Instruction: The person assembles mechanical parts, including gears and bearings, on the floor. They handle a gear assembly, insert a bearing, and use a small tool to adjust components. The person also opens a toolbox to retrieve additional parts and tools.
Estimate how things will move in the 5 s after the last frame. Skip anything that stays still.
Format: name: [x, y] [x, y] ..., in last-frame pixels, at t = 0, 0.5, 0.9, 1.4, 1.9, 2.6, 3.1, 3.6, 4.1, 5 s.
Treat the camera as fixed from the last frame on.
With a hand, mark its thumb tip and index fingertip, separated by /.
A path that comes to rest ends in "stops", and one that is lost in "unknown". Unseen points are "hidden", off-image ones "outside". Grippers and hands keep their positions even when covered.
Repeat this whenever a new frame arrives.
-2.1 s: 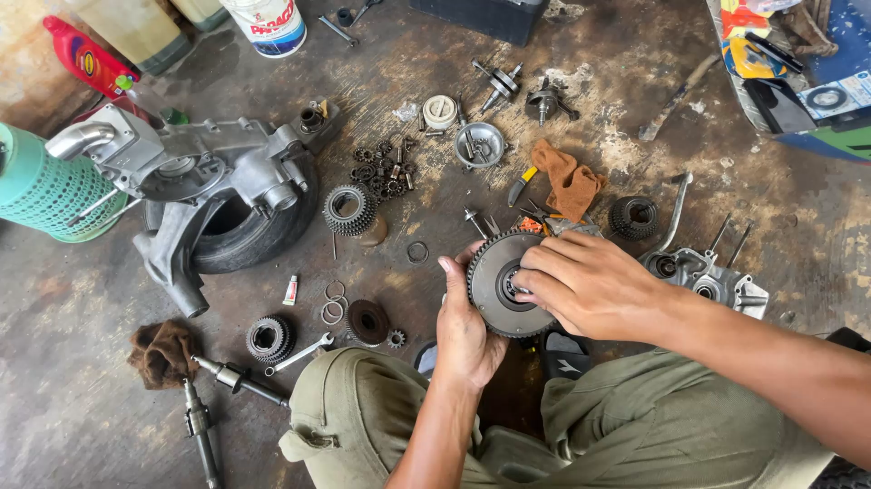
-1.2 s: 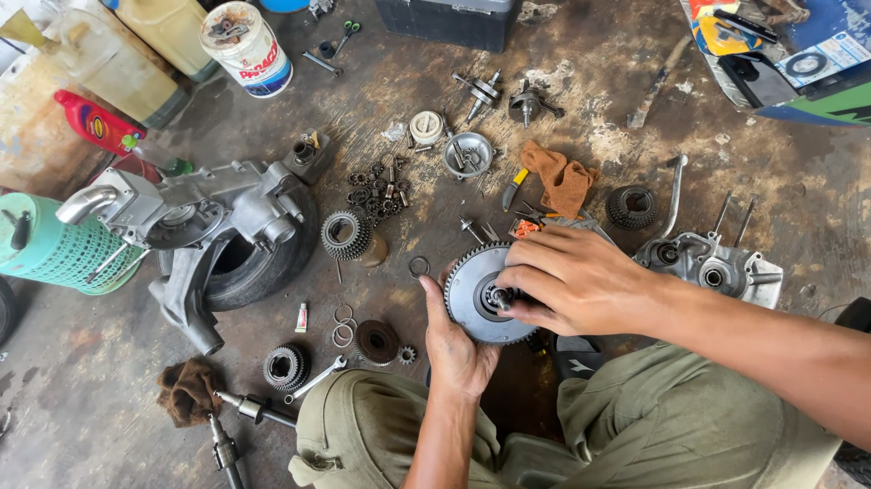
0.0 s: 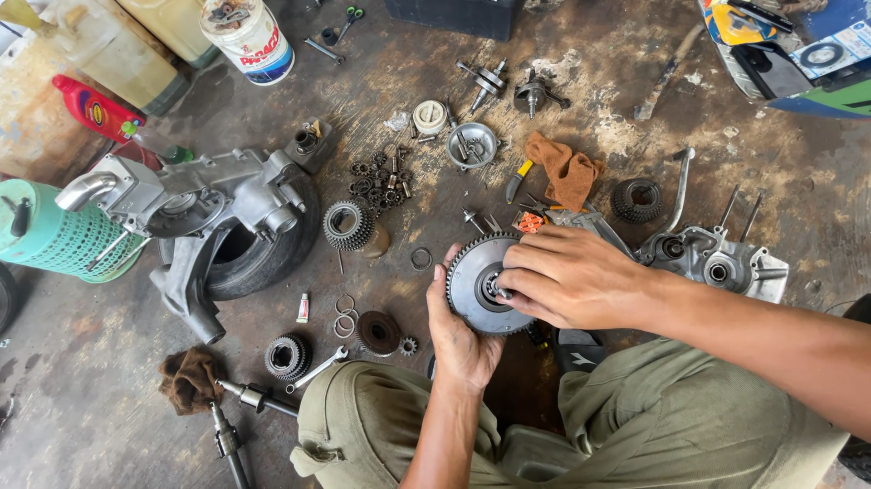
large flat steel gear: [495, 284] [496, 284] [495, 283] [498, 284] [498, 285] [499, 283] [477, 273] stops
short steel shaft: [502, 289] [502, 290] [501, 290] [501, 290] [502, 290] [503, 290] [488, 277] [488, 270] [500, 247] [537, 207]
steel ball bearing: [497, 287] [496, 286] [495, 285] [495, 286] [497, 286] [497, 285] [481, 274] [481, 270] [495, 248] [538, 205]
left hand: [433, 267]/[453, 246] [435, 263]/[456, 243] [431, 263]/[454, 247] [437, 264]/[459, 247] [434, 259]/[468, 250] [439, 259]/[475, 255] [406, 262]/[456, 247] [417, 260]/[450, 251] [418, 251]/[450, 248] [418, 260]/[459, 251]
right hand: [507, 291]/[508, 281] [507, 291]/[502, 278] [504, 295]/[504, 283] [503, 291]/[505, 279] [505, 291]/[505, 280] [505, 293]/[505, 281] [493, 282]/[495, 267] [497, 271]/[494, 266] [514, 250]/[506, 239] [548, 208]/[550, 186]

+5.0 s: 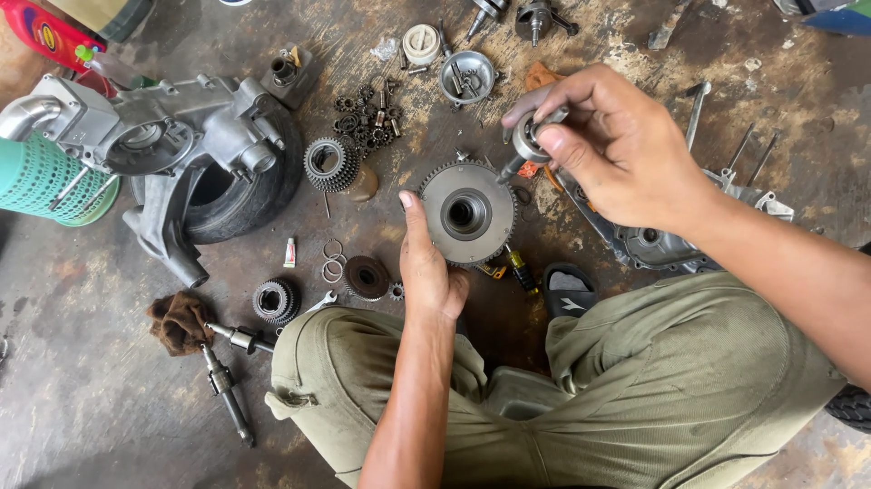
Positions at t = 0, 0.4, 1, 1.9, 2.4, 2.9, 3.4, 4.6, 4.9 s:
large flat steel gear: [464, 213] [439, 211] [441, 212] [429, 185] [438, 194] [468, 188] [463, 192] [457, 174] [457, 174]
short steel shaft: [532, 141] [547, 132] [537, 149] [532, 132] [491, 175] [512, 179] [513, 176] [441, 218] [450, 205]
steel ball bearing: [533, 139] [553, 122] [548, 134] [533, 130] [493, 174] [522, 177] [523, 173] [441, 214] [449, 202]
dark steel ball bearing: hidden [494, 247] [494, 247] [494, 247] [494, 247] [494, 247] [494, 247] [492, 242] [483, 217]
left hand: [400, 203]/[447, 194] [378, 208]/[417, 185] [380, 205]/[420, 186] [437, 142]/[436, 159] [423, 171]/[417, 190] [450, 175]/[457, 182] [450, 177]/[446, 188] [455, 220]/[448, 214] [488, 216]/[469, 209]
right hand: [544, 142]/[549, 115] [564, 119]/[557, 94] [558, 107]/[535, 111] [520, 159]/[523, 135] [484, 189]/[486, 171] [510, 183]/[520, 172] [512, 180]/[525, 166] [494, 247]/[493, 228] [482, 210]/[474, 188]

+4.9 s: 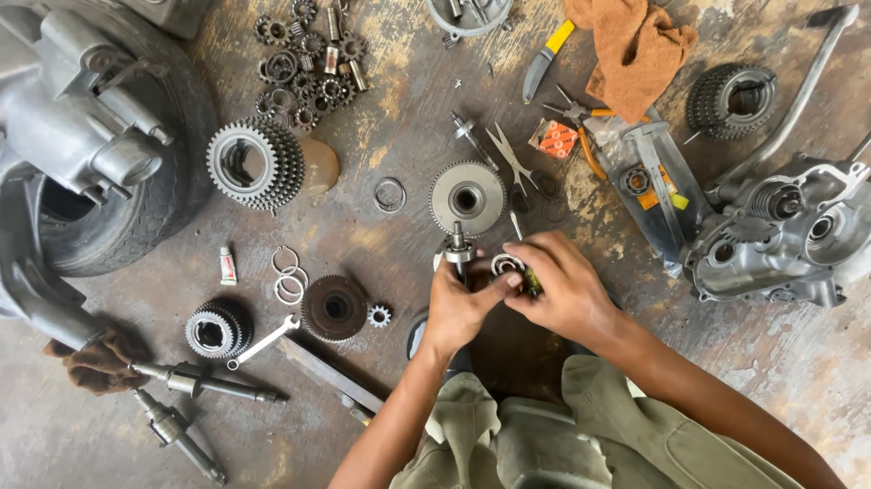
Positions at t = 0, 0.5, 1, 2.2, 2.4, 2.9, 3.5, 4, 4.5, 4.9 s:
short steel shaft: [460, 255] [456, 248] [455, 252] [457, 261] [464, 267] [488, 296] [465, 267] [476, 262] stops
steel ball bearing: [459, 250] [454, 241] [454, 247] [457, 260] [464, 267] [488, 296] [464, 264] [475, 259] stops
dark steel ball bearing: [508, 268] [518, 267] [515, 274] [503, 250] [507, 252] [528, 269] [554, 268] [539, 272] [528, 273] [530, 276]
left hand: [519, 279]/[488, 259] [528, 266]/[486, 246] [534, 276]/[491, 256] [513, 261]/[474, 245] [518, 263]/[481, 248] [542, 291]/[509, 267] [515, 281]/[518, 257] [542, 279]/[525, 256] [540, 280]/[531, 266] [544, 282]/[535, 271]
right hand: [510, 272]/[501, 245] [519, 264]/[522, 246] [524, 270]/[518, 252] [528, 293]/[543, 288] [542, 284]/[557, 216] [524, 305]/[532, 246] [543, 296]/[561, 249] [533, 294]/[546, 254] [527, 271]/[534, 248] [536, 268]/[542, 252]

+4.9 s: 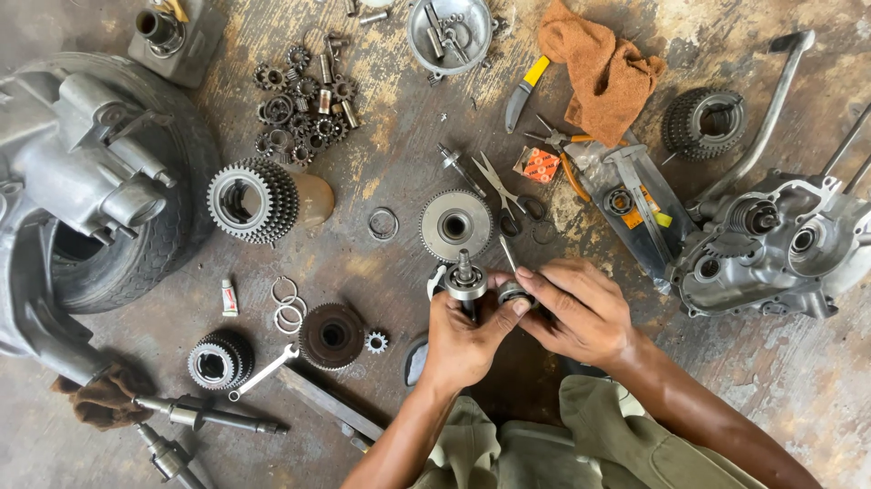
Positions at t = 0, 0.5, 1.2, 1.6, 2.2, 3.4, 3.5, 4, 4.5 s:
short steel shaft: [465, 284] [460, 284] [499, 250] [521, 269] [506, 268] [508, 299] [512, 294] [528, 309] [524, 310]
steel ball bearing: [465, 281] [460, 281] [499, 246] [521, 265] [507, 264] [508, 299] [512, 294] [528, 309] [524, 309]
dark steel ball bearing: [516, 296] [502, 292] [531, 248] [549, 269] [536, 264] [567, 292] [566, 296] [570, 300] [567, 306]
left hand: [527, 302]/[519, 291] [516, 301]/[508, 285] [538, 258]/[534, 244] [555, 277]/[550, 267] [541, 270]/[539, 260] [539, 330]/[520, 273] [531, 310]/[520, 268] [550, 334]/[538, 279] [540, 336]/[539, 279]
right hand: [518, 289]/[522, 274] [514, 295]/[511, 276] [553, 298]/[540, 265] [573, 313]/[555, 288] [565, 311]/[556, 301] [560, 321]/[565, 271] [561, 324]/[566, 274] [567, 328]/[573, 276] [571, 334]/[574, 283]

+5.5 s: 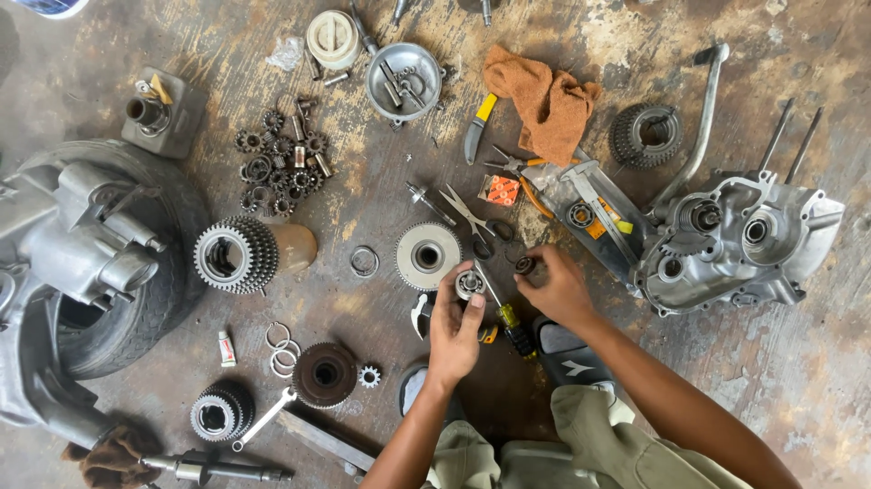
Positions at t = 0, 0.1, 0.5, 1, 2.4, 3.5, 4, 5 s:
short steel shaft: [470, 284] [470, 283] [476, 279] [467, 279] [480, 294] [441, 299] [370, 294] [404, 275]
steel ball bearing: [470, 284] [470, 283] [476, 279] [467, 279] [480, 292] [451, 291] [431, 259] [429, 254]
left hand: [476, 301]/[468, 268] [477, 300]/[471, 267] [482, 295]/[473, 263] [475, 293]/[468, 263] [493, 308]/[478, 278] [452, 306]/[440, 269] [391, 300]/[360, 274] [417, 281]/[410, 259]
right hand: [518, 277]/[528, 253] [519, 274]/[524, 259] [520, 275]/[522, 266] [524, 275]/[520, 254] [519, 296]/[522, 267] [454, 313]/[454, 281] [431, 272]/[430, 245] [438, 264]/[430, 242]

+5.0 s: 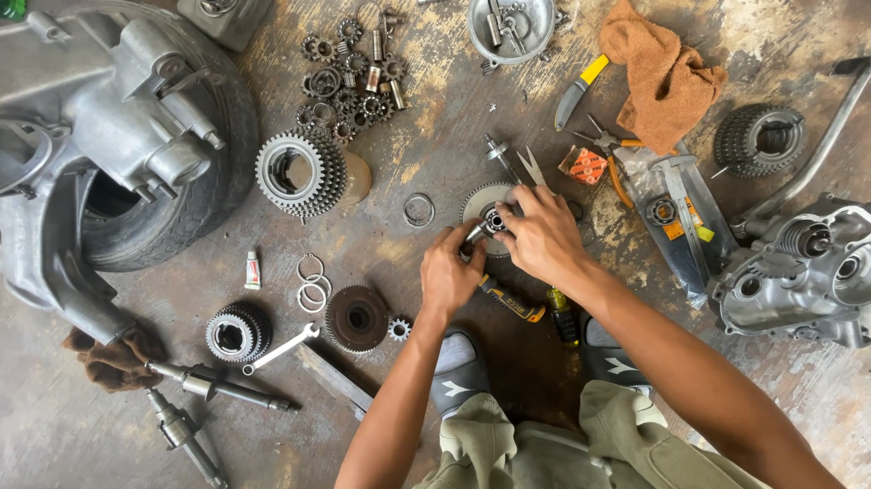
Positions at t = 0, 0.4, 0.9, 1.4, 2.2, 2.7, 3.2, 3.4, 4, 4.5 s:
large flat steel gear: [494, 219] [494, 219] [494, 219] [499, 219] [548, 232] [504, 227] stops
short steel shaft: [472, 238] [472, 237] [445, 230] [456, 227] [521, 255] [452, 233] [451, 232] [448, 232] [522, 252] [523, 268]
steel ball bearing: [495, 220] [496, 220] [494, 221] [499, 219] [526, 234] [543, 242] [574, 226] [603, 241] [603, 246] [602, 250]
left hand: [486, 246]/[482, 222] [487, 246]/[482, 222] [465, 230]/[456, 224] [482, 225]/[472, 230] [532, 259]/[520, 241] [466, 235]/[465, 229] [469, 232]/[463, 226] [467, 236]/[461, 216] [523, 265]/[516, 237] [524, 282]/[516, 256]
right hand: [502, 234]/[500, 208] [502, 240]/[500, 214] [498, 238]/[500, 226] [511, 217]/[523, 187] [569, 185]/[544, 199] [536, 236]/[536, 211] [568, 231]/[565, 213] [587, 251]/[593, 227] [572, 271]/[573, 247] [563, 282]/[561, 248]

